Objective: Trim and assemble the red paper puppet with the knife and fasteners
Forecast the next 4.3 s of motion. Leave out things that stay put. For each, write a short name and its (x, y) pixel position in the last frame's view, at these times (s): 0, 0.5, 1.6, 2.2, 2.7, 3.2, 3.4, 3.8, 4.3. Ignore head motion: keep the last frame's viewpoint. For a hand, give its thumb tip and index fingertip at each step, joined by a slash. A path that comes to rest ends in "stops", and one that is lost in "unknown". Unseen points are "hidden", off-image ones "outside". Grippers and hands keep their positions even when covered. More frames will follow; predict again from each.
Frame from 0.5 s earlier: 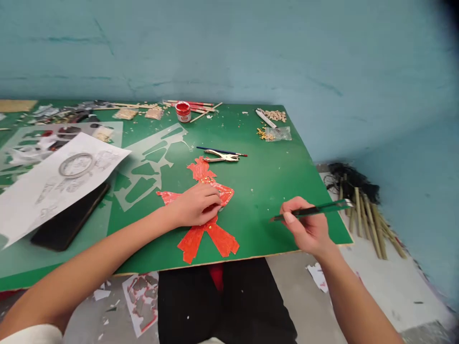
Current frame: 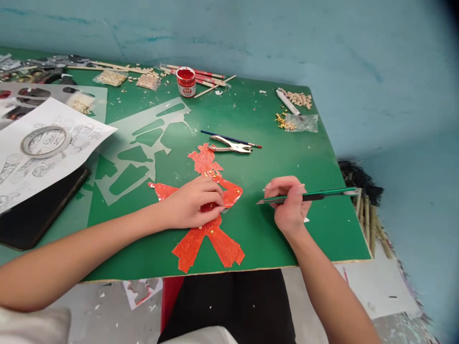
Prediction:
green and black craft knife: (308, 197) (301, 206) (262, 237) (259, 242) (261, 242) (263, 239) (266, 239) (260, 239) (259, 240)
right hand: (298, 186)/(268, 192) (290, 185)/(261, 209) (237, 205)/(239, 227) (235, 206)/(238, 229) (236, 207)/(236, 227) (235, 207)/(238, 229) (239, 205)/(241, 229) (235, 207)/(238, 229) (235, 207)/(238, 230)

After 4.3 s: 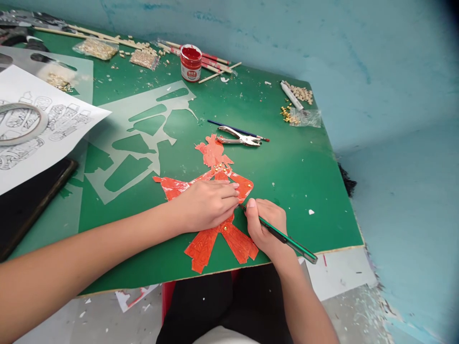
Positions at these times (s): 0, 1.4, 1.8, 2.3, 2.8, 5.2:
green and black craft knife: (278, 234) (266, 249) (264, 249) (263, 250) (263, 250) (289, 207)
right hand: (250, 201)/(253, 225) (247, 206)/(247, 228) (245, 207)/(245, 227) (245, 209)/(245, 228) (247, 208)/(247, 230) (244, 201)/(257, 209)

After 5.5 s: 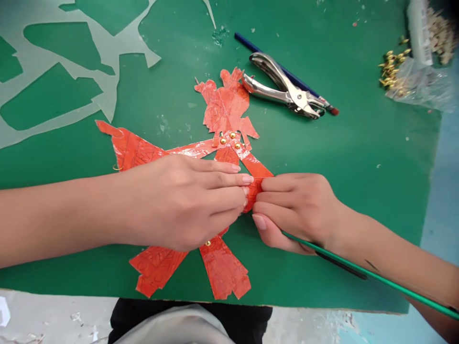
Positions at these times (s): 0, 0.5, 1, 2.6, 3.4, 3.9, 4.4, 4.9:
green and black craft knife: (351, 267) (336, 273) (332, 283) (321, 276) (349, 239) (324, 222) stops
right hand: (251, 212)/(268, 228) (254, 213)/(270, 234) (255, 214)/(269, 239) (256, 215)/(270, 240) (259, 228)/(293, 227) (255, 218)/(281, 219) (251, 215)/(275, 217) (250, 213)/(273, 214)

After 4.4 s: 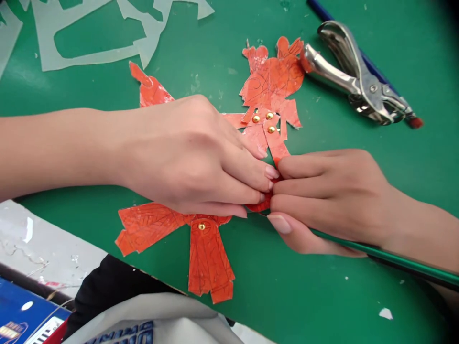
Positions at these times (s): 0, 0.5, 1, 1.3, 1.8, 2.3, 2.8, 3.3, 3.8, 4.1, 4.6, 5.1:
green and black craft knife: (366, 250) (364, 254) (373, 252) (372, 263) (378, 256) (377, 252) (369, 251) (374, 257) (371, 256) (398, 273) outside (349, 322)
right hand: (265, 213)/(292, 228) (263, 212)/(290, 224) (265, 216)/(290, 221) (265, 220)/(289, 226) (267, 220)/(295, 225) (269, 218)/(294, 228) (267, 219)/(292, 224) (267, 222)/(293, 224) (266, 223)/(299, 223) (279, 230)/(314, 242) (289, 222)/(293, 268) (276, 218)/(283, 262)

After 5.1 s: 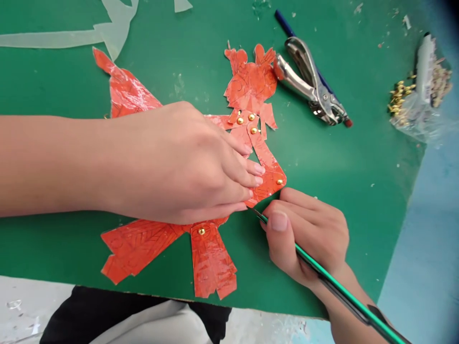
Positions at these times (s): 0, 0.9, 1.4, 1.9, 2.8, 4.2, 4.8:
green and black craft knife: (330, 279) (317, 275) (316, 274) (316, 275) (313, 273) outside outside
right hand: (267, 210)/(276, 246) (266, 207)/(285, 254) (265, 209)/(286, 257) (266, 210)/(282, 253) (265, 210)/(274, 250) (277, 223)/(240, 252) (273, 222)/(240, 253)

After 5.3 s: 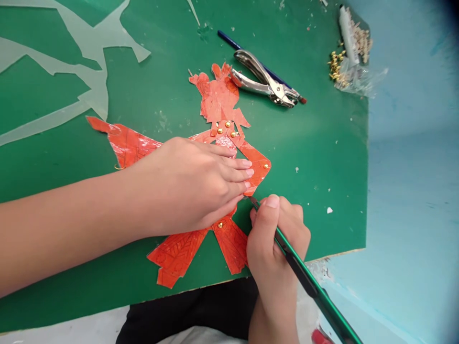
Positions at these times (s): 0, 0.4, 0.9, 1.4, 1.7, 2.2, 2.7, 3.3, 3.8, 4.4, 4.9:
green and black craft knife: (305, 273) (305, 272) (304, 272) (294, 269) (291, 266) (345, 239) (322, 195) (310, 196) (309, 197) (311, 195) (312, 193)
left hand: (244, 192)/(252, 187) (244, 192)/(252, 188) (242, 195)/(251, 188) (243, 195)/(251, 190) (241, 194)/(251, 188) (248, 192)/(253, 189) (244, 188)/(250, 185) (245, 192)/(247, 192) (246, 196)/(248, 186) (232, 199)/(251, 182) (230, 195)/(245, 173)
right hand: (272, 200)/(256, 235) (269, 198)/(256, 232) (262, 198)/(266, 237) (261, 201)/(260, 233) (259, 202)/(259, 234) (269, 204)/(288, 225) (260, 199)/(282, 201) (256, 197)/(278, 197) (259, 196)/(271, 199) (256, 207)/(272, 193) (261, 200)/(271, 192)

